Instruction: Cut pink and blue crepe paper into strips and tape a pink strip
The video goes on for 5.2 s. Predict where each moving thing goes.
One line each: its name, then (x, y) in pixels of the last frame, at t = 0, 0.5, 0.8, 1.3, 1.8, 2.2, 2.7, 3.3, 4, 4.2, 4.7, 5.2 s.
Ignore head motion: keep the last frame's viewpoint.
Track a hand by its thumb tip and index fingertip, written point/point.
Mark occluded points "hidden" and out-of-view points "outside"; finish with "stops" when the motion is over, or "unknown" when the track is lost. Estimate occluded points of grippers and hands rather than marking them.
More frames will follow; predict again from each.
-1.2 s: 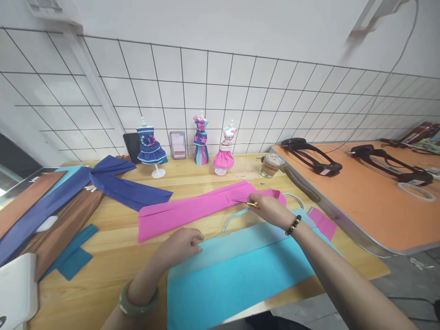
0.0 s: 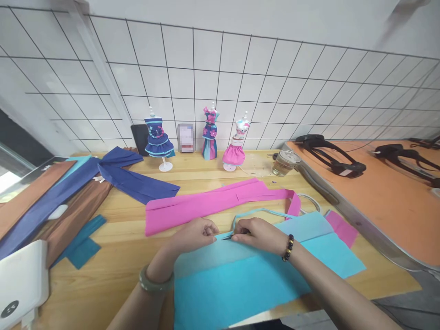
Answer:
yellow-handled thread snips: (236, 235) (230, 235) (229, 235) (228, 233) (221, 234) (220, 236) (220, 236) (219, 236) (212, 239) stops
large light blue crepe paper sheet: (254, 270) (248, 269) (248, 270) (241, 271) (239, 270) (235, 271) (236, 272) (236, 273) (233, 278) (232, 278) (232, 279) (230, 283)
thin light blue paper strip: (258, 210) (255, 209) (255, 209) (253, 215) (250, 214) (247, 216) (247, 215) (244, 215) (241, 216) (240, 215) stops
left hand: (214, 240)/(218, 235) (203, 242)/(202, 246) (205, 243)/(207, 243) (204, 240)/(203, 243) (202, 239)/(204, 241) (201, 239)/(200, 243) (200, 240)/(200, 243) (197, 240)/(200, 243) (197, 240)/(198, 243) (197, 240)/(197, 244) (195, 240)/(199, 243) (189, 241)/(192, 242)
right hand: (233, 237)/(239, 238) (227, 240)/(235, 239) (227, 239)/(234, 239) (224, 239)/(232, 238) (218, 239)/(226, 237) (216, 241)/(223, 238) (216, 242)/(224, 240) (216, 239)/(222, 240) (208, 242)/(217, 239) stops

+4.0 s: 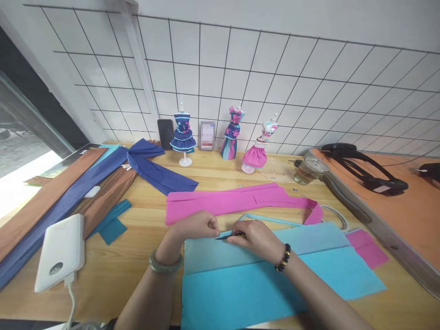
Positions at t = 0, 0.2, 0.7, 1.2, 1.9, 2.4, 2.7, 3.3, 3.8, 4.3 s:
yellow-handled thread snips: (231, 237) (230, 236) (230, 235) (228, 236) (222, 237) (221, 237) (221, 237) (220, 238) stops
thin light blue paper strip: (261, 218) (260, 217) (257, 217) (256, 217) (252, 216) (252, 216) (250, 216) stops
left hand: (216, 235)/(216, 239) (216, 235)/(216, 239) (214, 235)/(217, 238) (209, 235)/(211, 236) (208, 234)/(210, 238) (207, 236)/(210, 239) (208, 236)/(210, 239) (204, 237)/(207, 238) stops
right hand: (227, 239)/(235, 238) (225, 239)/(234, 239) (225, 238)/(234, 241) (224, 238)/(234, 241) (218, 239)/(227, 240) (217, 241)/(225, 241) (216, 241)/(224, 241) (215, 240)/(224, 240) (214, 240)/(222, 241) (212, 242)/(221, 241)

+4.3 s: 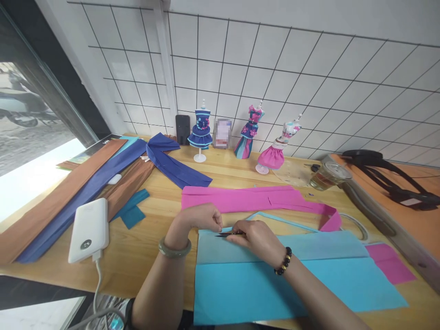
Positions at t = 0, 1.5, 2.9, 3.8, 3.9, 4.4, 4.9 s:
yellow-handled thread snips: (232, 234) (225, 233) (219, 231) (216, 231) (216, 231) (215, 232) (220, 241)
large light blue crepe paper sheet: (282, 280) (280, 278) (282, 276) (282, 274) (282, 274) (282, 275) (283, 269)
left hand: (217, 231)/(220, 234) (219, 231)/(219, 235) (208, 228)/(222, 224) stops
right hand: (227, 237)/(235, 237) (221, 235)/(229, 237) (215, 233)/(223, 236) (212, 234)/(220, 236) (212, 233)/(220, 236) (212, 235)/(219, 238) (217, 246)/(224, 240)

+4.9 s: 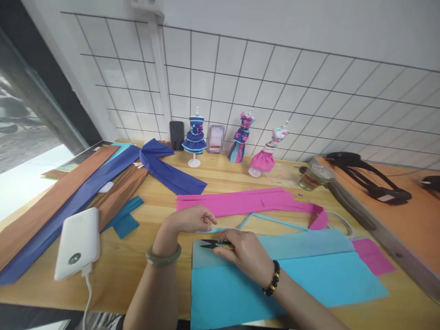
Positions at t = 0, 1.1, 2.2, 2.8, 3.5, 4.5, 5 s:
yellow-handled thread snips: (217, 245) hidden (334, 269) stops
large light blue crepe paper sheet: (282, 277) (282, 277) (282, 277) (282, 277) (282, 277) (282, 277) (290, 268)
thin light blue paper strip: (256, 215) (270, 222) (300, 255) (281, 248) (283, 250) (291, 252) (312, 249)
narrow pink crepe paper strip: (318, 211) (318, 211) (318, 211) (317, 209) (400, 186) (358, 298) (416, 295)
left hand: (209, 230)/(218, 226) (224, 215)/(218, 220) (240, 239)/(237, 236) (240, 230)/(233, 230) (275, 263)/(270, 240) (277, 262)/(272, 238) (278, 264)/(271, 254)
right hand: (215, 250)/(221, 244) (284, 219)/(274, 211) (383, 276)/(400, 295) (325, 208)/(323, 209) (438, 190)/(433, 187) (364, 272)/(354, 274) outside/(425, 296)

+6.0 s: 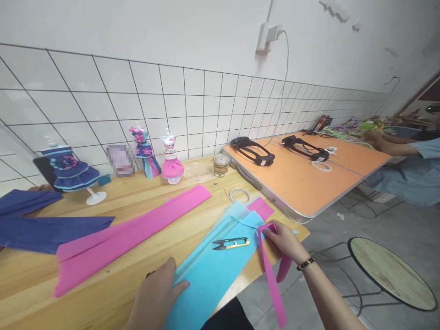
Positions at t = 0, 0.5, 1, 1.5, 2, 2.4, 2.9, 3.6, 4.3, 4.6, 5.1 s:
large light blue crepe paper sheet: (203, 268) (198, 270) (158, 258) (134, 227) (124, 234) stops
thin light blue paper strip: (219, 231) (218, 230) (191, 219) (163, 202) (174, 214) (199, 218) (211, 228) (205, 237) stops
narrow pink crepe paper strip: (264, 233) (264, 231) (243, 214) (204, 196) (190, 222) (224, 224) (245, 208) (215, 235) (181, 273) (177, 275) (175, 281)
left hand: (180, 280)/(175, 280) (178, 272)/(175, 281) (152, 245)/(148, 249) (123, 220)/(120, 222) (183, 231)/(183, 207) (158, 229)/(170, 217) (149, 252)/(166, 238) (222, 267)/(224, 247) (133, 301)/(135, 296) (118, 298)/(120, 307) outside/(117, 316)
right hand: (266, 230)/(269, 234) (266, 230)/(268, 233) (249, 216)/(245, 216) (207, 195)/(209, 195) (204, 218)/(196, 218) (239, 217)/(231, 214) (253, 206)/(247, 199) (228, 228)/(214, 221) (226, 254)/(222, 253) (229, 245)/(230, 250) (243, 252)/(238, 256)

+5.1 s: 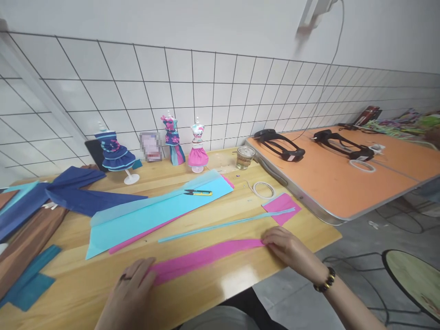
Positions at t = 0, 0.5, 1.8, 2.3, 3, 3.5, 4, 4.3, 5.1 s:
thin light blue paper strip: (230, 224) (230, 224) (230, 224) (230, 224) (233, 223) (246, 227) (258, 225) (256, 227) (244, 238)
narrow pink crepe paper strip: (206, 257) (199, 262) (210, 251) (199, 227) (202, 217) (211, 223) (216, 226) stops
left hand: (139, 285)/(156, 276) (168, 278)/(176, 267) (158, 262)/(163, 254) (144, 238)/(142, 228) (156, 224)/(149, 216) (165, 229)/(161, 218) (171, 230)/(168, 221) (169, 231)/(169, 221) (171, 235)/(172, 223)
right hand: (269, 243)/(263, 246) (253, 256)/(246, 250) (255, 226)/(248, 223) (246, 202)/(244, 199) (238, 227)/(233, 222) (251, 230)/(247, 231) (231, 236)/(226, 235) (209, 240)/(210, 242) (193, 254)/(193, 255)

